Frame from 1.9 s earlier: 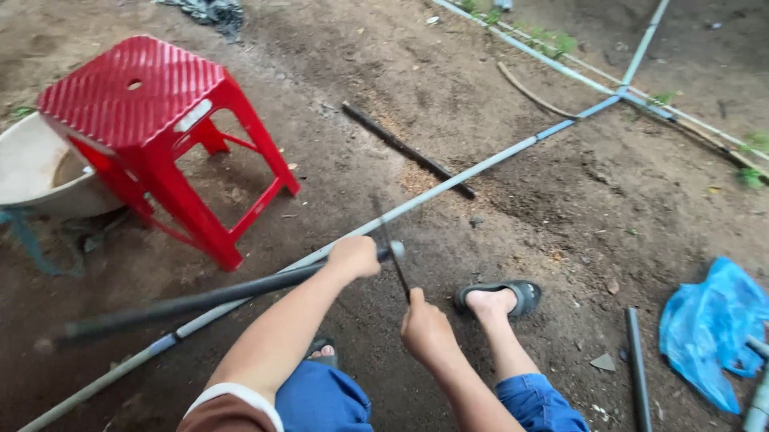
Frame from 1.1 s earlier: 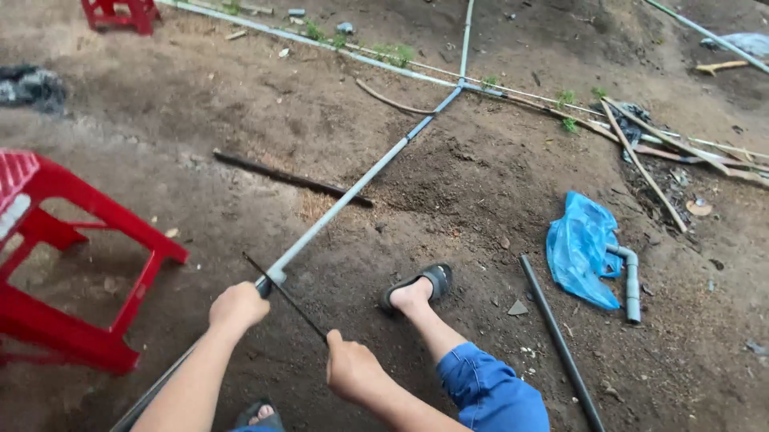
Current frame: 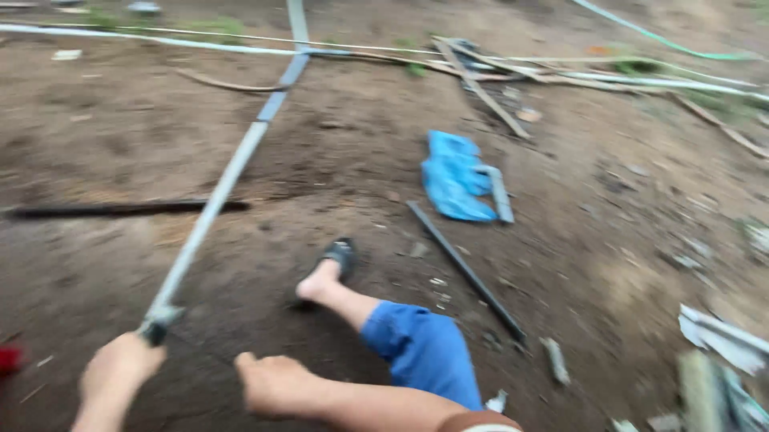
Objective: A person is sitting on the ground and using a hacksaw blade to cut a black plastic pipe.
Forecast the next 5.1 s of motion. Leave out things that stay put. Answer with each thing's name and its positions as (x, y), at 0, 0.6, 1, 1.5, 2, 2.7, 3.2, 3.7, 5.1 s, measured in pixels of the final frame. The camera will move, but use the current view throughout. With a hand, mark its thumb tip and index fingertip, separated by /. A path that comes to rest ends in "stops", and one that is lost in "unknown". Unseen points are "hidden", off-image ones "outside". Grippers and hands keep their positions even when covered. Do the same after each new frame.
long black plastic pipe with gray end fitting: (154, 332) (105, 418) outside outside outside (227, 341) outside (197, 338) outside
hacksaw blade: (202, 349) (198, 333) (196, 323) (196, 333) (197, 293) (262, 328) (278, 334) (246, 281) (249, 281)
left hand: (154, 355)/(140, 362) (203, 337)/(194, 341) (165, 341)/(160, 342) (167, 354)/(158, 353) (200, 351)/(194, 348) (239, 364)/(230, 354) (248, 364)/(252, 357) (222, 334)/(198, 330) (209, 348)/(202, 356)
right hand: (255, 391)/(258, 379) (245, 350)/(251, 340) (268, 367)/(265, 361) (269, 378)/(267, 366) (250, 348)/(254, 342) (293, 361)/(276, 350) (314, 375)/(289, 360) (317, 378)/(302, 366) (323, 376)/(304, 369)

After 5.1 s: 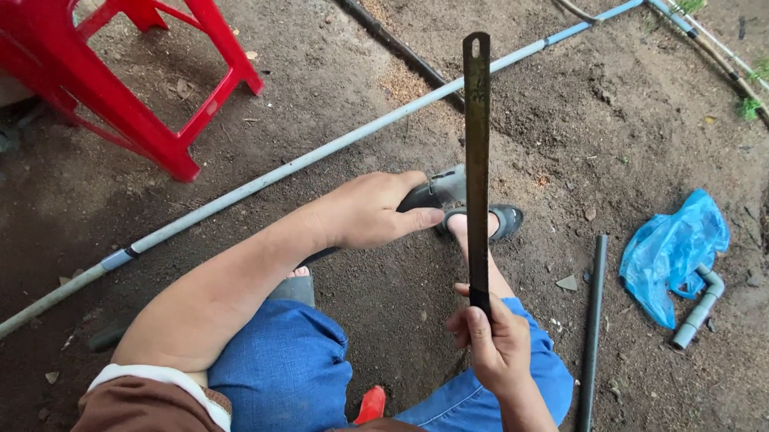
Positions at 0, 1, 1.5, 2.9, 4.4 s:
long black plastic pipe with gray end fitting: (315, 256) (239, 244) (224, 221) (210, 233) (192, 222)
hacksaw blade: (477, 178) (427, 187) (403, 202) (390, 208) (379, 206)
left hand: (434, 216)/(414, 213) (408, 207)/(387, 194) (363, 211)/(366, 211) (355, 212)/(350, 211) (351, 199)/(340, 190)
right hand: (472, 310)/(458, 288) (453, 299)/(447, 271) (434, 296)/(435, 279) (412, 289)/(410, 290) (407, 288)/(408, 278)

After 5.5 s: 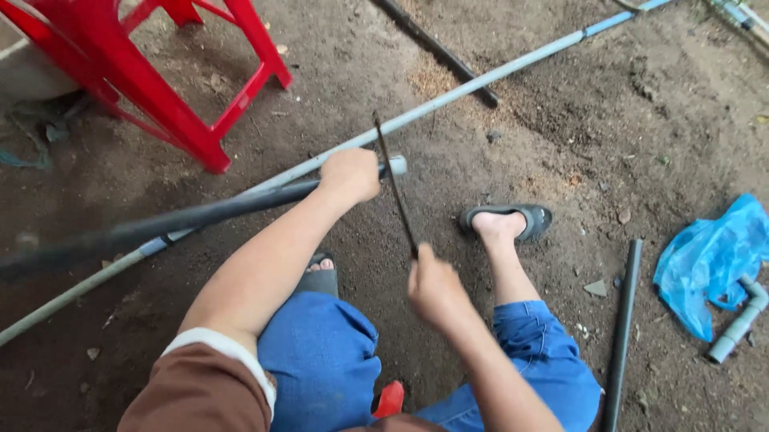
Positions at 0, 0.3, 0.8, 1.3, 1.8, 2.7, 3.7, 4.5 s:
long black plastic pipe with gray end fitting: (216, 210) (215, 209) (219, 212) (224, 205) (212, 215) (218, 198) (224, 186) (225, 181)
hacksaw blade: (395, 186) (397, 181) (399, 179) (406, 172) (400, 185) (409, 161) (408, 140) (400, 150)
left hand: (367, 183)/(360, 179) (370, 181)/(364, 178) (375, 184)/(364, 178) (378, 180)/(372, 176) (371, 178)/(366, 177) (386, 189)/(383, 187) (383, 176)/(380, 175) (375, 171)/(371, 167)
right hand: (418, 267)/(414, 267) (419, 260)/(416, 260) (422, 261)/(420, 260) (424, 252)/(420, 249) (418, 265)/(413, 262) (424, 238)/(421, 238) (420, 220)/(418, 220) (413, 224)/(415, 221)

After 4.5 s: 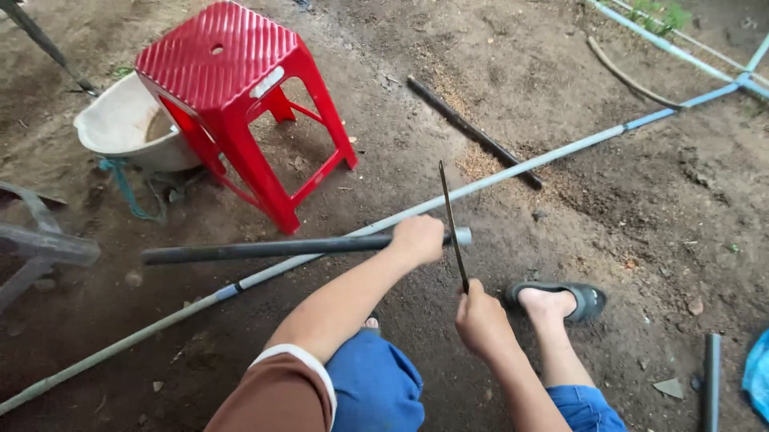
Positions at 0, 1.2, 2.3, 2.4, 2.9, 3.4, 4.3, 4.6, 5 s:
long black plastic pipe with gray end fitting: (306, 246) (362, 236) (311, 238) (310, 249) (316, 263) (334, 253) (342, 273) (348, 257) (327, 260)
hacksaw blade: (454, 230) (460, 242) (455, 239) (454, 238) (463, 241) (470, 241) (474, 234) (479, 239) (464, 263)
left hand: (431, 248)/(427, 243) (447, 204)/(442, 210) (432, 250)/(428, 250) (433, 252)/(427, 252) (437, 250)/(432, 249) (444, 261)/(442, 257) (452, 279)/(449, 275) (453, 277)/(451, 273) (439, 249)/(438, 250)
right hand: (463, 298)/(466, 296) (473, 332)/(475, 320) (461, 301)/(449, 322) (465, 302)/(450, 324) (480, 319)/(472, 335) (479, 312)/(467, 331) (485, 298)/(472, 320) (486, 303)/(471, 323) (478, 337)/(469, 356)

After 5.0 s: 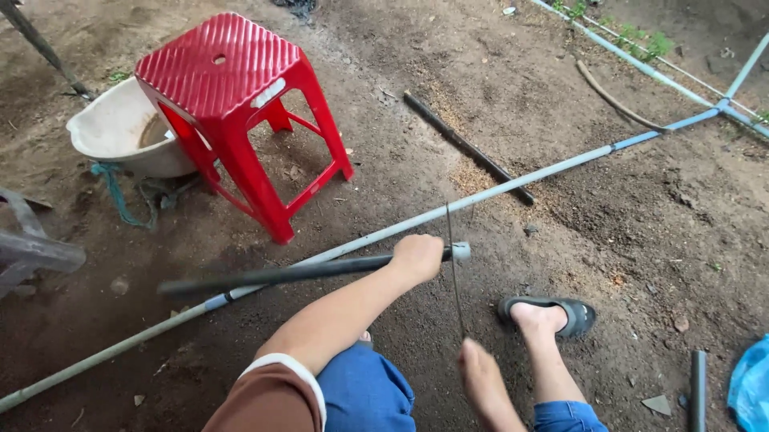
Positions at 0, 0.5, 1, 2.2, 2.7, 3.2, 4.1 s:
long black plastic pipe with gray end fitting: (316, 270) (323, 270) (319, 281) (472, 228) (374, 261) (368, 283) (348, 274)
hacksaw blade: (454, 274) (461, 249) (451, 268) (612, 290) (601, 286) (581, 286) (499, 272)
left hand: (429, 260)/(428, 260) (436, 266)/(435, 262) (425, 231)/(421, 234) (480, 232)/(476, 206) (483, 228)/(486, 202) (482, 237)/(484, 207) (463, 250)/(468, 228)
right hand: (468, 349)/(458, 368) (480, 318)/(467, 341) (467, 340)/(462, 357) (590, 400)/(559, 402) (578, 395)/(549, 394) (566, 398)/(539, 396) (526, 372)/(506, 382)

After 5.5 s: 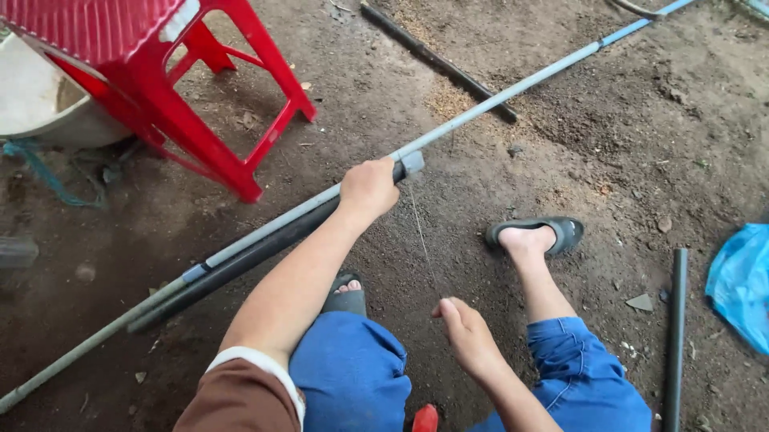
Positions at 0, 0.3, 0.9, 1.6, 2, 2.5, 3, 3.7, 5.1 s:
long black plastic pipe with gray end fitting: (279, 241) (284, 231) (289, 221) (270, 242) (283, 240) (289, 233) (284, 248) (282, 247) (289, 229)
hacksaw blade: (423, 238) (433, 223) (429, 204) (424, 231) (423, 206) (426, 208) stops
left hand: (384, 186)/(384, 176) (398, 192)/(397, 185) (403, 197)/(407, 194) (384, 202)/(385, 193) (395, 210)/(397, 202) (399, 200)/(400, 193) (399, 202)/(401, 197) (398, 213)/(400, 208) (406, 199)/(406, 188)
right hand: (446, 305)/(436, 321) (444, 274)/(439, 293) (437, 241)/(429, 265) (440, 281)/(434, 306) (434, 248)/(429, 276) (440, 260)/(437, 284) (444, 259)/(440, 284) (431, 256)/(425, 279) (435, 257)/(427, 281)

